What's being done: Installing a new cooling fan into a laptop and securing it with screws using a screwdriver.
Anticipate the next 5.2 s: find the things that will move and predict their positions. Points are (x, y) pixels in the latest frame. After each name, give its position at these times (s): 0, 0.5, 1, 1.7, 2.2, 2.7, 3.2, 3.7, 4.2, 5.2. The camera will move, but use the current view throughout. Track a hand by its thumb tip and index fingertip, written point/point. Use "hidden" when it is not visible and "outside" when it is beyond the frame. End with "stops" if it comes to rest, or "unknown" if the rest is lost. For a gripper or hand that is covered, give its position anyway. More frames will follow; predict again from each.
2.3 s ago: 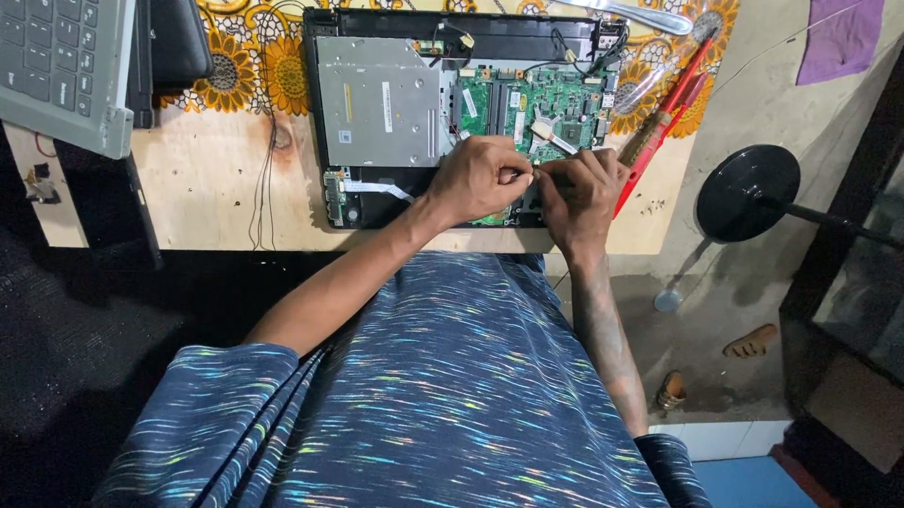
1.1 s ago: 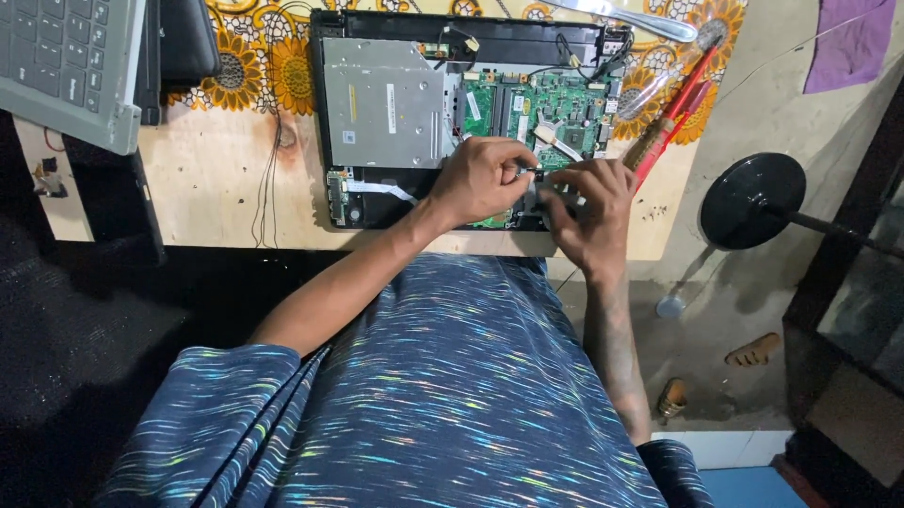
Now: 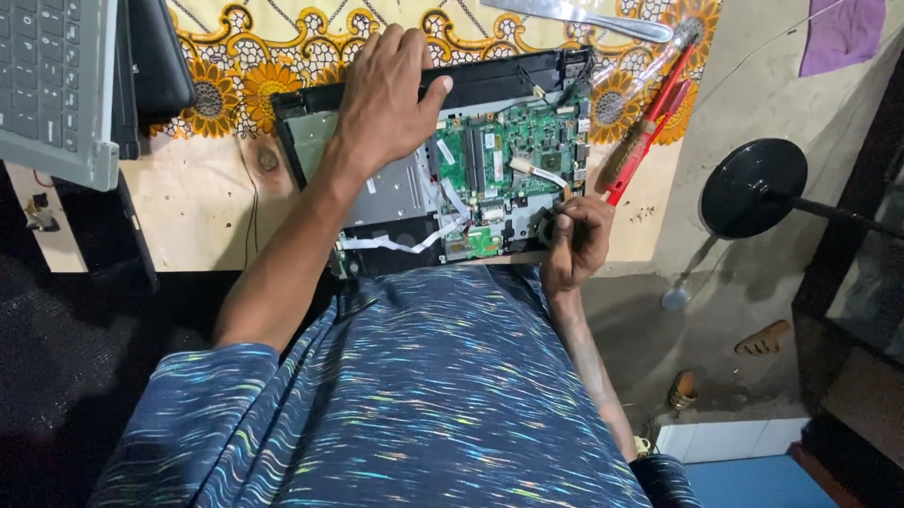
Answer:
open laptop chassis: (441, 167) (452, 178) (446, 168) (448, 162) (445, 165) (444, 164) (438, 141) (440, 143) (435, 139) (437, 134)
silver and black cooling fan: (548, 226) (555, 221) (558, 227) (577, 247) (567, 245) (573, 241) (573, 241) (573, 241) (548, 232) (524, 229)
left hand: (445, 80)/(425, 69) (459, 99)/(434, 95) (452, 75)/(426, 71) (498, 199)/(485, 152) (475, 260)/(492, 214) (489, 247)/(498, 250) (494, 242)/(487, 253) (496, 250)/(493, 262) (497, 241)/(480, 255) (520, 194)/(529, 180)
right hand: (568, 216)/(566, 219) (576, 232)/(576, 234) (570, 222)/(568, 225) (570, 216)/(568, 218) (576, 215)/(573, 220) (591, 208)/(586, 214) (582, 196)/(580, 203) (610, 185)/(609, 194) (563, 192)/(564, 199) (529, 197)/(532, 200)

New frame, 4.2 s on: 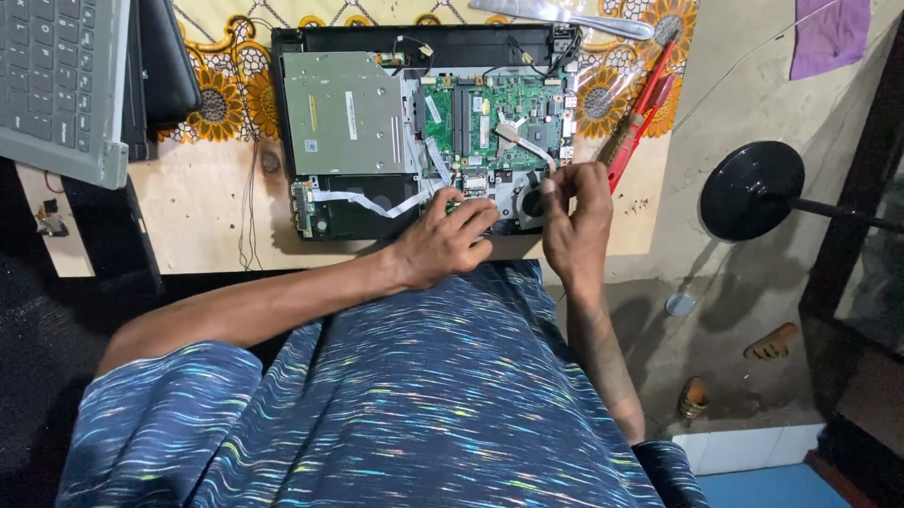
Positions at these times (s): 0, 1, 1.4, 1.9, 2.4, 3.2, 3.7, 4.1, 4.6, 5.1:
silver and black cooling fan: (533, 203) (510, 203) (520, 203) (523, 202) (522, 196) (519, 192) (522, 190) (523, 192) (528, 192) (516, 185)
left hand: (491, 230)/(474, 244) (511, 184)/(519, 169) (496, 173)/(505, 162) (499, 173)/(504, 167) (483, 167)/(492, 163) (489, 167)/(494, 167) (493, 167)/(498, 165) (502, 166)/(495, 171) (504, 163)/(497, 163) (494, 166)/(495, 166)
right hand: (552, 179)/(554, 187) (520, 186)/(523, 189) (500, 191)/(512, 185) (505, 185)/(510, 185) (512, 174)/(516, 181) (508, 171)/(513, 176) (509, 171)/(514, 178) (510, 173)/(515, 176) (509, 173)/(515, 169) (538, 226)/(546, 168)

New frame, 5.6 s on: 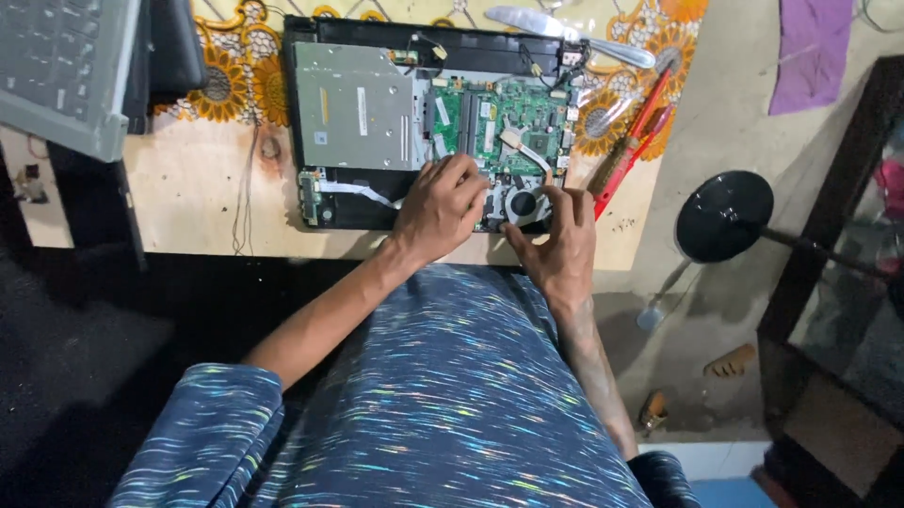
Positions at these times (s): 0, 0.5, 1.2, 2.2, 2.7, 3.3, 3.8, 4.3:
left hand: (479, 189)/(485, 188) (485, 220)/(486, 213) (498, 239)/(496, 232) (510, 243)/(494, 244) (508, 240)/(493, 230) (485, 238)/(488, 226) (490, 242)/(488, 241) (498, 238)/(490, 241)
right hand: (505, 228)/(542, 188) (532, 240)/(550, 191) (540, 239)/(555, 192) (535, 236)/(544, 195) (534, 235)/(540, 200) (532, 229)/(536, 195) (524, 234)/(534, 198) (522, 238)/(536, 202)

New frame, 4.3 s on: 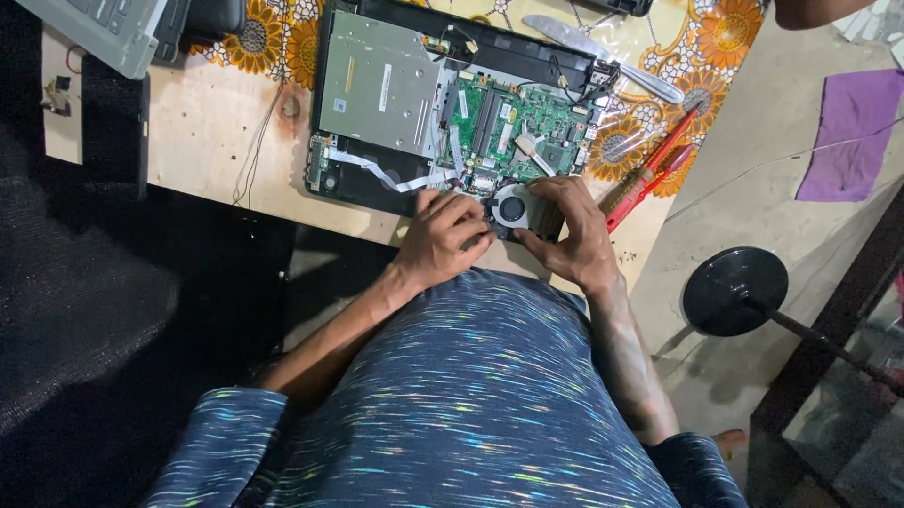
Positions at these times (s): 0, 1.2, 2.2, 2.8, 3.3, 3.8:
right hand: (512, 230)/(531, 193) (546, 221)/(543, 191) (519, 236)/(531, 192) (521, 236)/(532, 190) (517, 237)/(529, 190) (526, 241)/(536, 182)

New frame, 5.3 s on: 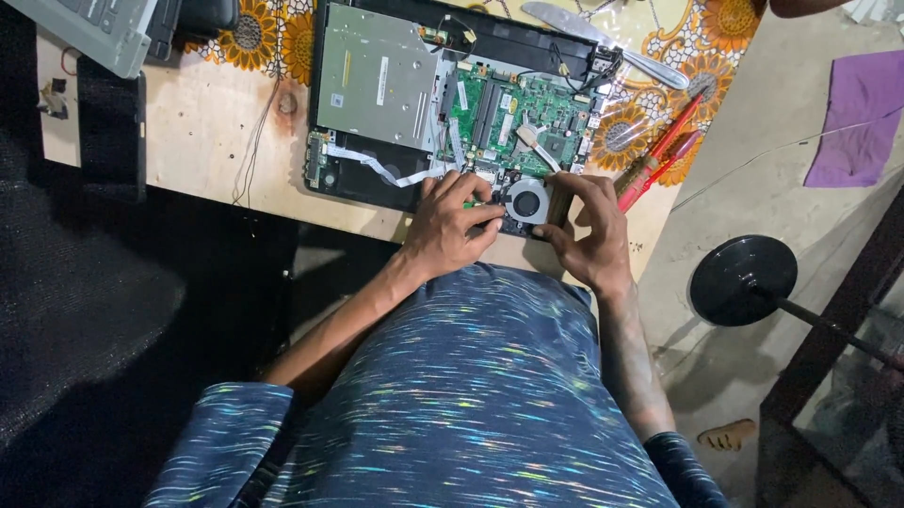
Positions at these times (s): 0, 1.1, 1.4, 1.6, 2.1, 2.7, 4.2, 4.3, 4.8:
red screwdriver with brown grip: (650, 155) (650, 155) (650, 155) (650, 155) (651, 167) (648, 196) (536, 196) (534, 197) (538, 187)
left hand: (496, 220)/(499, 214) (490, 217)/(497, 213) (496, 215)/(500, 212) (504, 217)/(513, 206) (521, 220)/(531, 192) (525, 218)/(532, 171) (517, 217)/(521, 168) (523, 216)/(521, 169) (516, 219)/(521, 168)
right hand: (529, 226)/(553, 175) (589, 215)/(588, 182) (651, 212)/(616, 196) (666, 207)/(637, 188) (637, 197)/(611, 193) (639, 195)/(652, 179) (515, 217)/(528, 206) (508, 215)/(532, 204) (534, 206)/(545, 197)

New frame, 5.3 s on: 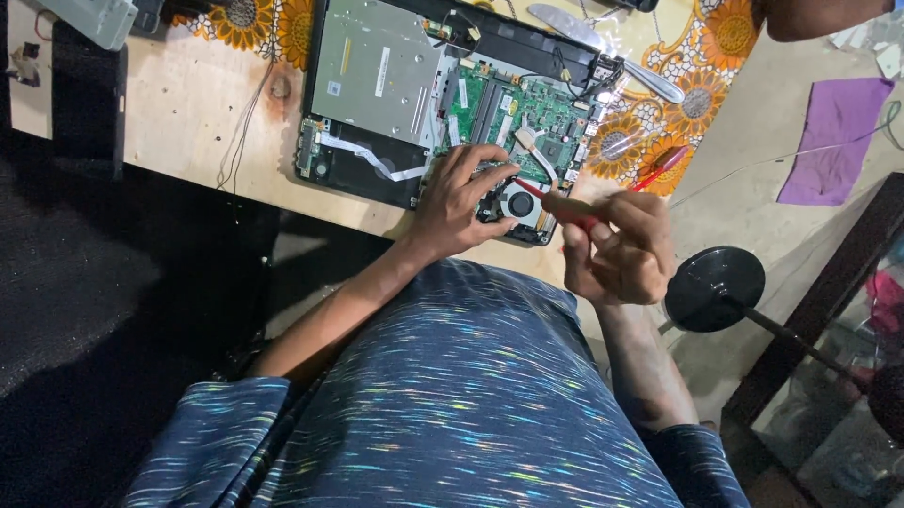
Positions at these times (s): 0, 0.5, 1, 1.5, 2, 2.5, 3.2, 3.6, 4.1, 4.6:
red screwdriver with brown grip: (562, 207) (549, 215) (552, 196) (548, 206) (558, 205) (554, 191) (586, 254) (581, 251) (578, 252) (557, 269)
right hand: (568, 230)/(596, 233) (536, 237)/(576, 237) (558, 233)/(582, 221) (538, 227)/(569, 227) (550, 225)/(589, 222) (545, 212)/(582, 193) (591, 273)/(640, 274) (588, 270)/(634, 269) (580, 275)/(626, 275) (557, 320)/(585, 314)

